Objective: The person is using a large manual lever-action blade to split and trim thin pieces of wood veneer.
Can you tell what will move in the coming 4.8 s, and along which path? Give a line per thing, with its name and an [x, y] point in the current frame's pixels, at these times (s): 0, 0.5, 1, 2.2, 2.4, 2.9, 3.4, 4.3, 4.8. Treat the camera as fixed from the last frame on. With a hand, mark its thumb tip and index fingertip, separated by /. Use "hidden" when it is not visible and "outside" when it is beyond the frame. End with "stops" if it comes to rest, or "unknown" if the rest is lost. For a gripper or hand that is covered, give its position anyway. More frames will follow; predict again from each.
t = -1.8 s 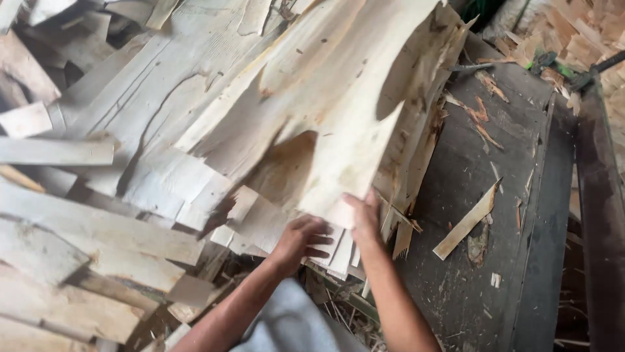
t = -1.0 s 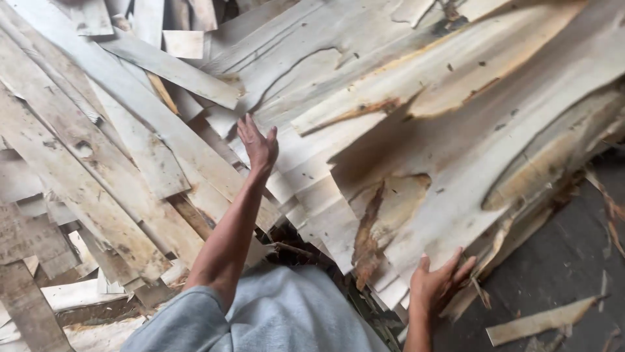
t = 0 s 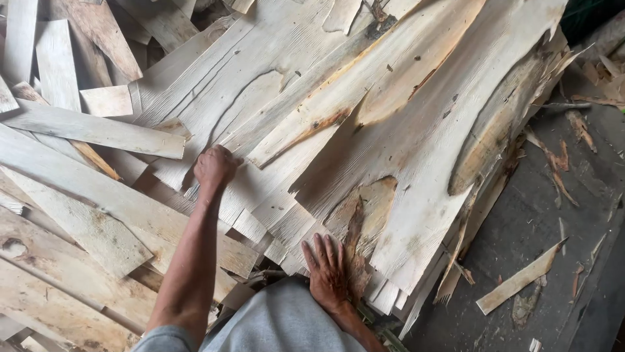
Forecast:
bundle of pale veneer sheets: [239, 83] [235, 87] [249, 77] [306, 82] [307, 78] [314, 58] [300, 52] [333, 88] [413, 299]
left hand: [244, 164]/[226, 164] [226, 165]/[230, 166] [193, 158]/[164, 152] [232, 108]/[203, 84] [232, 108]/[199, 87] [226, 105]/[208, 91] [231, 93]/[219, 88] [332, 128]/[326, 132] [590, 221]/[567, 182]
right hand: [315, 266]/[305, 243] [321, 272]/[312, 253] [301, 257]/[302, 240] [284, 257]/[290, 234] [281, 258]/[287, 234] [271, 252]/[277, 221] [253, 134]/[268, 115] [355, 66]/[357, 61] unknown

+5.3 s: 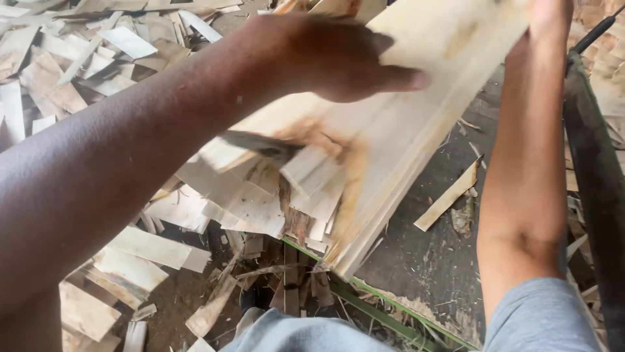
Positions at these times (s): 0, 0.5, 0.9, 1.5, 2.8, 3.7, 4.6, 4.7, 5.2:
bundle of pale veneer sheets: [410, 122] [402, 173] [405, 190] [414, 191] [347, 147] [415, 198] [429, 224] [428, 228] [441, 239]
veneer sheet with dark bark streak and hole: hidden hidden hidden hidden hidden [326, 151] [316, 105] stops
left hand: [428, 87]/[389, 38] [282, 191]/[271, 167] [301, 181]/[280, 152] [300, 220]/[295, 204] [258, 225]/[250, 216] [358, 253]/[349, 230] [326, 276]/[322, 268] [328, 276]/[327, 272] [345, 273]/[347, 258]
right hand: outside [424, 198]/[422, 197] [413, 233]/[414, 231] [441, 215]/[451, 208] [339, 267]/[355, 248] [427, 172]/[430, 168] outside outside outside

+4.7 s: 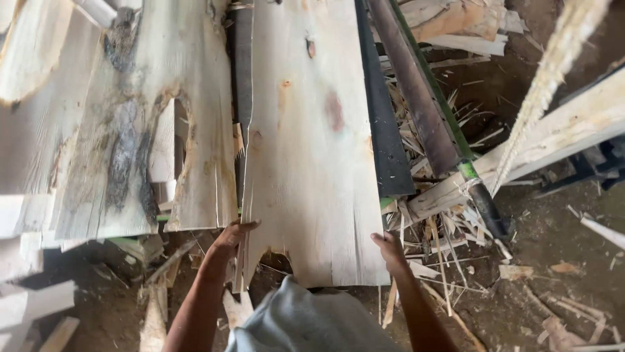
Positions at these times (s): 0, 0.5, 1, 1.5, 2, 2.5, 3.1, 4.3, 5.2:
bundle of pale veneer sheets: [309, 137] [319, 137] [335, 127] [351, 132] [339, 117] [347, 118] [322, 111] [320, 115] [335, 109]
green lever blade with black handle: [420, 88] [420, 88] [420, 88] [436, 86] [436, 88] [443, 95] [443, 98] [420, 98] [424, 85]
left hand: [259, 223]/[259, 223] [266, 209]/[263, 200] [289, 208]/[285, 199] [306, 203]/[305, 194] [305, 199]/[298, 188] [318, 194]/[308, 189] [290, 198]/[275, 187] [284, 201]/[270, 194] [306, 184]/[294, 177]
right hand: [373, 233]/[375, 233] [378, 229]/[379, 238] [394, 226]/[396, 230] [449, 211]/[449, 208] [452, 217]/[442, 200] [456, 216]/[446, 194] [458, 214]/[445, 197] [425, 227]/[424, 214] [443, 219]/[445, 202]

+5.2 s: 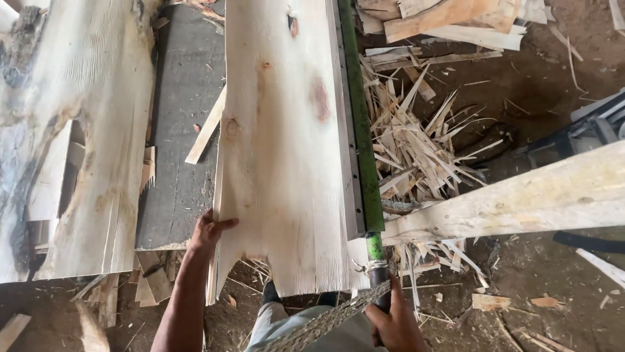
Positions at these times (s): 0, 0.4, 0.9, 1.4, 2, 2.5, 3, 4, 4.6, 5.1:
bundle of pale veneer sheets: [283, 127] [278, 101] [265, 92] [264, 101] [266, 106] [261, 104] [280, 109] [290, 150] [285, 148] [263, 148]
green lever blade with black handle: [356, 122] [353, 120] [342, 128] [344, 141] [342, 147] [339, 144] [354, 136] [358, 118] [347, 115] [343, 113]
left hand: [236, 222]/[230, 210] [236, 176]/[231, 166] [212, 187]/[208, 185] [213, 197]/[209, 190] [216, 201]/[211, 192] [219, 199]/[214, 193] [233, 195]/[226, 183] [239, 273]/[248, 237] [253, 245]/[254, 232] [251, 258]/[245, 238]
right hand: [368, 304]/[387, 271] [367, 301]/[389, 274] [343, 311]/[360, 280] [350, 317]/[363, 283] [345, 314]/[363, 287] [345, 306]/[358, 282] [366, 306]/[375, 279] [386, 314]/[392, 278] [390, 311]/[393, 281] [385, 318]/[384, 280]

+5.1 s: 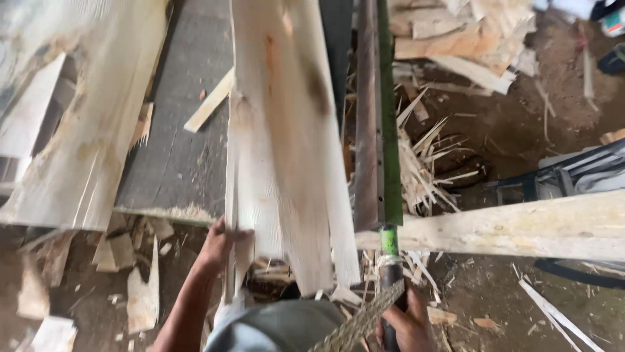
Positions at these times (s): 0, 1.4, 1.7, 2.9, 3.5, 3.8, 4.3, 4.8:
bundle of pale veneer sheets: [285, 127] [306, 151] [305, 142] [294, 119] [301, 127] [300, 130] [300, 131] [317, 91]
green lever blade with black handle: [378, 112] [382, 115] [385, 114] [401, 137] [408, 138] [400, 138] [374, 138] [379, 142]
left hand: [248, 232]/[244, 212] [273, 233]/[276, 218] [251, 231]/[240, 219] [237, 213]/[232, 194] [243, 217]/[235, 196] [246, 219]/[241, 200] [251, 210]/[247, 191] [263, 160]/[259, 148]
right hand: [376, 313]/[380, 278] [382, 301]/[385, 277] [379, 300]/[386, 277] [367, 304]/[372, 268] [370, 308]/[374, 274] [364, 304]/[374, 275] [339, 302]/[353, 278] [349, 303]/[365, 279]

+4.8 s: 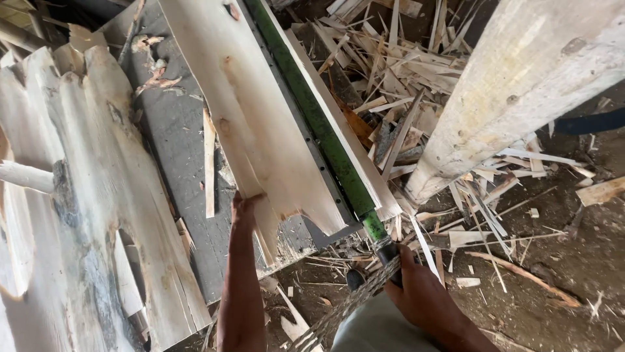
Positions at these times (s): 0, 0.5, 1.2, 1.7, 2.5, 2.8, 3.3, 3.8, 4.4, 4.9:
bundle of pale veneer sheets: [259, 108] [262, 113] [259, 118] [265, 127] [288, 133] [279, 145] [283, 145] [280, 144] [266, 120] [264, 110]
green lever blade with black handle: [312, 117] [316, 122] [310, 119] [309, 93] [297, 96] [301, 106] [302, 102] [297, 111] [300, 113] [304, 111]
left hand: [265, 196]/[258, 187] [267, 199]/[256, 188] [266, 207]/[256, 192] [291, 229]/[281, 215] [311, 234]/[306, 227] [299, 244]/[290, 233] [302, 244]/[295, 232] [305, 245]/[300, 239] [289, 209]/[278, 203] [284, 198]/[275, 190]
right hand: [388, 281]/[399, 245] [389, 281]/[400, 254] [393, 277]/[398, 248] [401, 266]/[402, 246] [391, 266]/[395, 242] [378, 277]/[383, 247] [372, 280]/[377, 253] [373, 277]/[379, 254] [378, 278]/[386, 254] [377, 274]/[385, 249]

